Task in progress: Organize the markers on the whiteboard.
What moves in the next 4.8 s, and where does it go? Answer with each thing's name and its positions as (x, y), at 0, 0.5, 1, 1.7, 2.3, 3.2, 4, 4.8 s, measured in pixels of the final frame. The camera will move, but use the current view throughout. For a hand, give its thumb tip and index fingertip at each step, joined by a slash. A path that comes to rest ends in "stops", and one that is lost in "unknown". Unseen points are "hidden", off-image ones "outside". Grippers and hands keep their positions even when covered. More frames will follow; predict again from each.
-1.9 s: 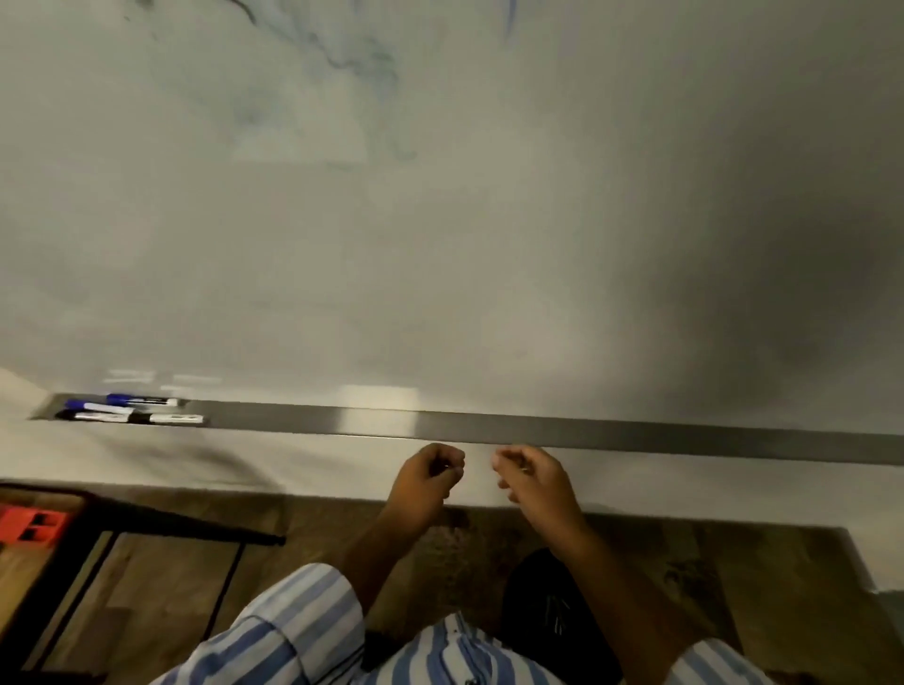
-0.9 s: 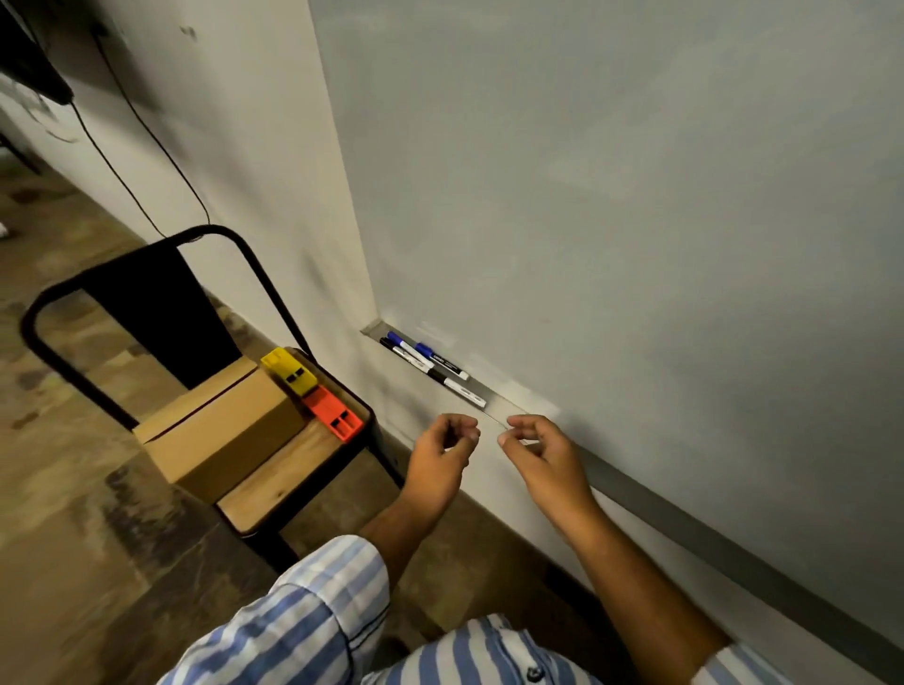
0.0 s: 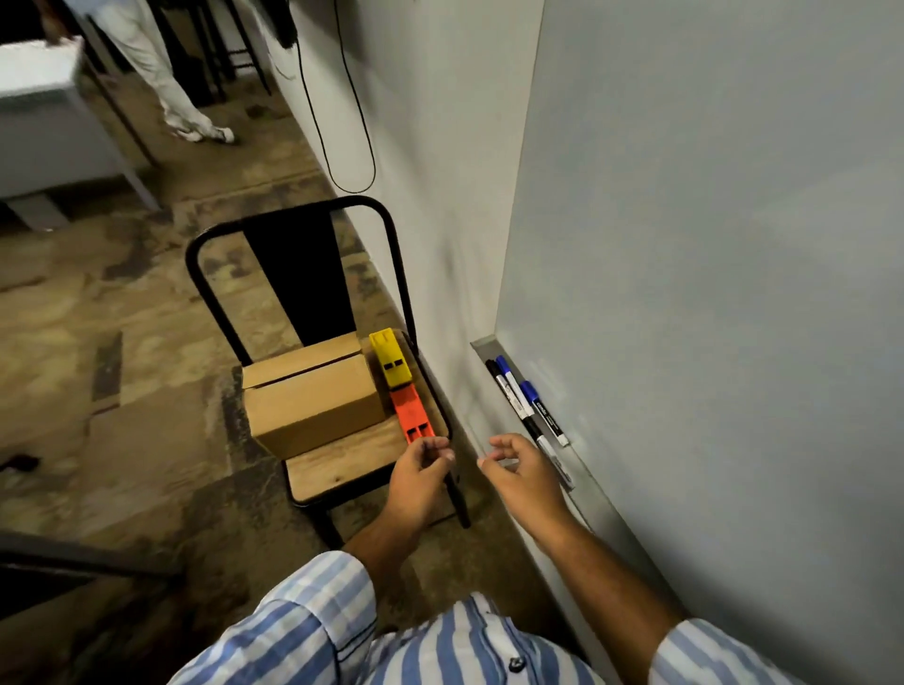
white marker with black cap: (548, 451) (548, 451) (548, 451) (548, 451) (548, 451) (557, 453) (612, 548) (630, 531)
left hand: (445, 461)/(447, 451) (424, 442)/(423, 433) (404, 416)/(403, 407) (432, 409)/(432, 395) (498, 354)/(499, 339) (533, 416)/(549, 411) (585, 494)/(603, 502) (504, 365)/(508, 353)
right hand: (481, 458)/(488, 440) (465, 444)/(468, 423) (436, 416)/(447, 396) (458, 436)/(483, 412) (544, 470)/(583, 470) (575, 487)/(573, 488) (638, 585)/(642, 582) (528, 436)/(549, 426)

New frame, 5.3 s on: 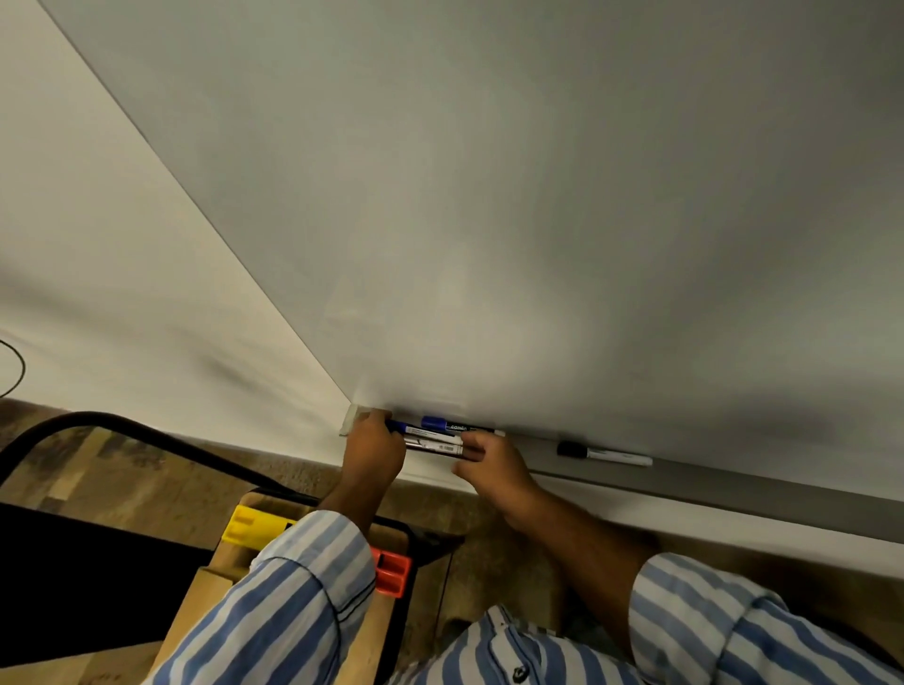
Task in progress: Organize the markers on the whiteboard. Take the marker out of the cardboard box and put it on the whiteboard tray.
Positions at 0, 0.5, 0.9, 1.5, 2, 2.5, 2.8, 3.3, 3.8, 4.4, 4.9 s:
pair of white markers with blue and black caps: (425, 439) (508, 456) (588, 467) (598, 469) stops
blue-capped marker with black label: (462, 428) (462, 428) (462, 428) (465, 427) (463, 431) (603, 456) (680, 472) (700, 488) (681, 480) (694, 472) (694, 472)
left hand: (392, 431)/(393, 419) (469, 455)/(472, 436) (554, 459)/(550, 438) (476, 444)/(466, 426) (441, 439)/(430, 423) (569, 476)/(571, 459) (660, 488)/(654, 463) (726, 518)/(706, 482) (691, 513)/(672, 482) (494, 565)/(484, 549) (318, 647)/(306, 633)
right hand: (454, 472)/(461, 438) (552, 478)/(556, 447) (629, 494)/(637, 467) (555, 481)/(555, 452) (494, 463)/(502, 430) (643, 494)/(654, 467) (718, 510)/(731, 485) (760, 528)/(766, 497) (744, 509)/(738, 483) (534, 552)/(523, 526) (339, 630)/(334, 599)

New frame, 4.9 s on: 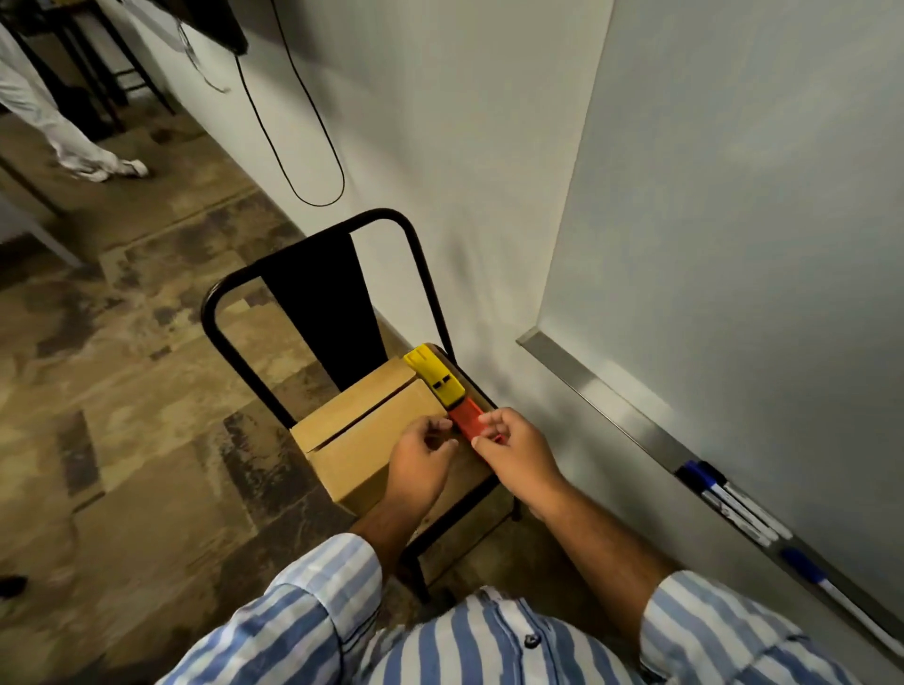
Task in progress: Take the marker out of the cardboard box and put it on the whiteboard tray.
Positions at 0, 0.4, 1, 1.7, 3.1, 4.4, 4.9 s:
white marker with blue-and-white cap: hidden hidden hidden hidden (378, 435) hidden (367, 411)
brown cardboard box: (370, 431) (370, 431) (384, 429) (384, 437) (411, 435) (413, 449) (404, 442)
left hand: (452, 442)/(450, 428) (378, 433)/(373, 412) (361, 437)/(364, 440) (366, 454)/(313, 379) (325, 438)/(312, 390) (300, 446)/(296, 402) (334, 404)/(337, 395)
right hand: (472, 440)/(477, 422) (426, 423)/(433, 394) (430, 388)/(443, 416) (394, 448)/(372, 441) (413, 434)/(412, 429) (355, 442)/(367, 426) (355, 429)/(343, 426)

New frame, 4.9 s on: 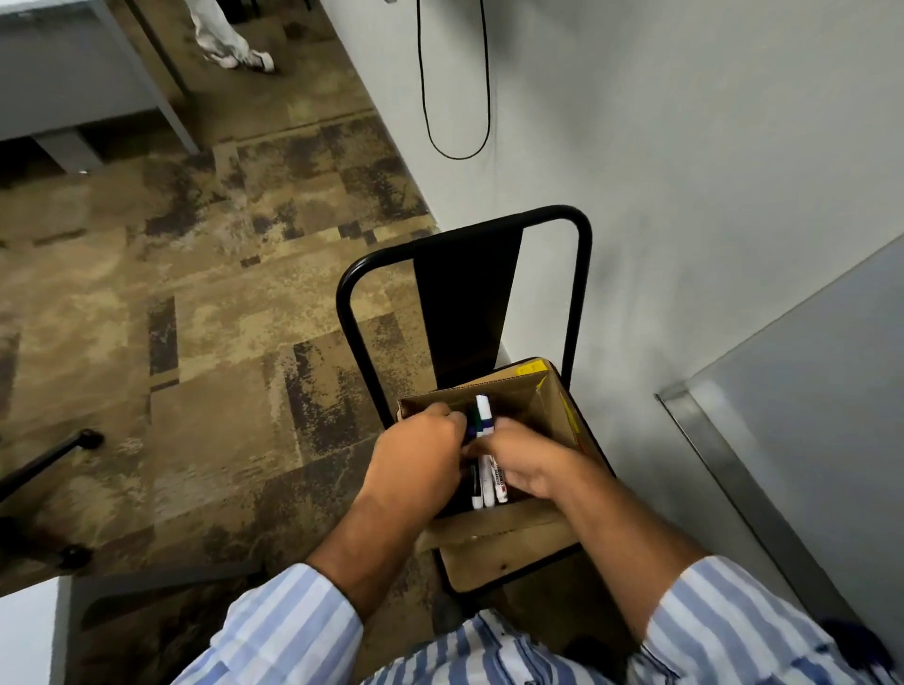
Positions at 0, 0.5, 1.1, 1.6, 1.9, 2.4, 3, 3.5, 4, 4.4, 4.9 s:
white marker with blue-and-white cap: (490, 445) (599, 462) outside outside outside outside outside stops
white marker with green cap: (483, 463) (596, 465) outside outside outside outside outside outside outside stops
black-capped marker with blue band: (475, 466) (583, 445) (901, 684) outside outside outside outside outside outside outside outside
brown cardboard box: (487, 452) (460, 422) stops
left hand: (463, 433)/(466, 422) (582, 473)/(569, 406) outside/(873, 668) outside outside outside outside outside outside outside outside
right hand: (467, 455)/(454, 447) (580, 431)/(554, 415) outside/(900, 674) outside outside outside outside outside outside outside outside

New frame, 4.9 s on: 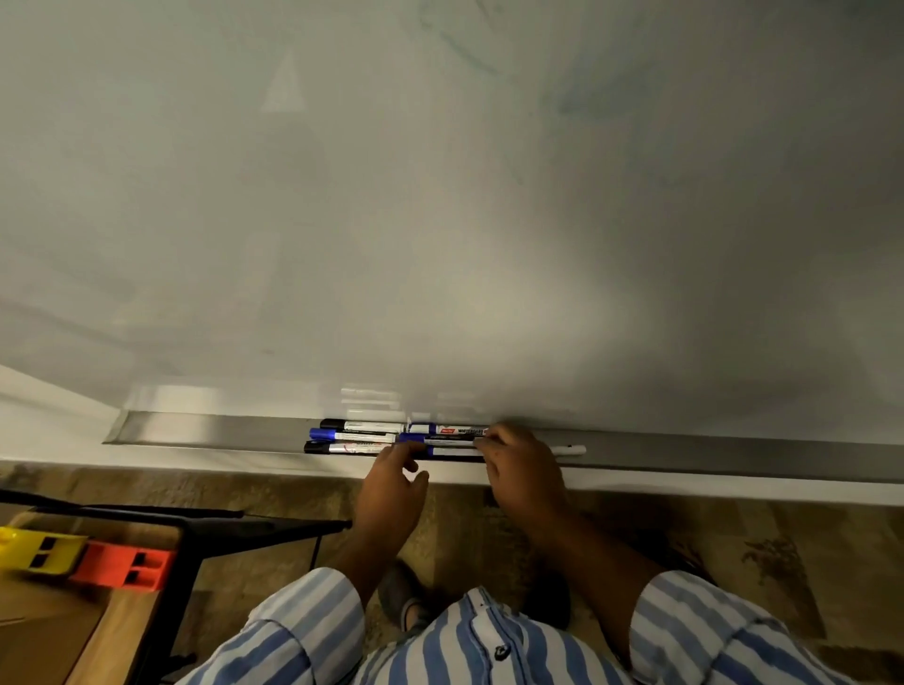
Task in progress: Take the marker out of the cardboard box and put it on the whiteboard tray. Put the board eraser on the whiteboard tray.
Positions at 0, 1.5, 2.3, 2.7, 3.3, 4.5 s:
red board eraser: (121, 566) (121, 566) (121, 566) (120, 565) (125, 562) (134, 603)
yellow board eraser: (40, 551) (40, 551) (40, 551) (40, 551) (40, 551) (54, 526)
left hand: (428, 476)/(426, 443) (364, 528)/(349, 498) (86, 620)/(69, 618) (124, 601)/(117, 596) (140, 588)/(130, 577) (125, 642)/(117, 625)
right hand: (496, 463)/(484, 442) (405, 476)/(400, 464) (104, 587)/(100, 558) (128, 583)/(127, 560) (104, 550)/(101, 544) (79, 552)/(71, 522)

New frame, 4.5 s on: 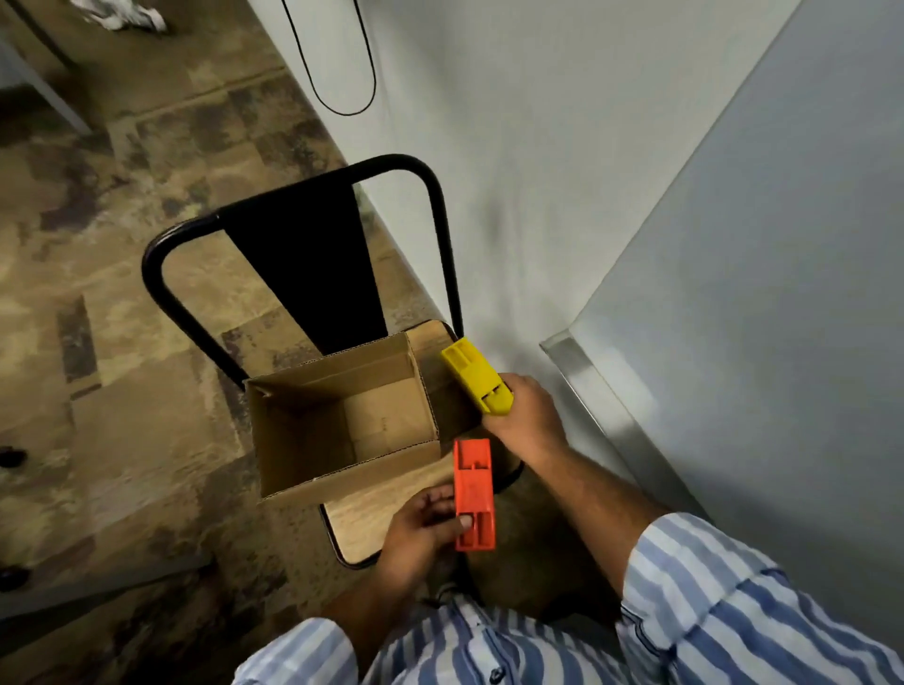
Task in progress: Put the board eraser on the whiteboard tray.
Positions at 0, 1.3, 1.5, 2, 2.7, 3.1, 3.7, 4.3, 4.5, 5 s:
red board eraser: (475, 493) (668, 585) (739, 676) outside outside outside (772, 642) (687, 494) (692, 506) (703, 515)
yellow board eraser: (477, 376) (787, 656) outside outside outside outside outside stops
left hand: (465, 529)/(459, 499) (642, 570)/(646, 573) (713, 637)/(712, 641) outside outside outside (748, 571)/(729, 573) (677, 441)/(662, 441) (685, 455)/(663, 449) (698, 488)/(673, 456)
right hand: (486, 423)/(490, 388) outside outside outside outside outside outside outside outside outside

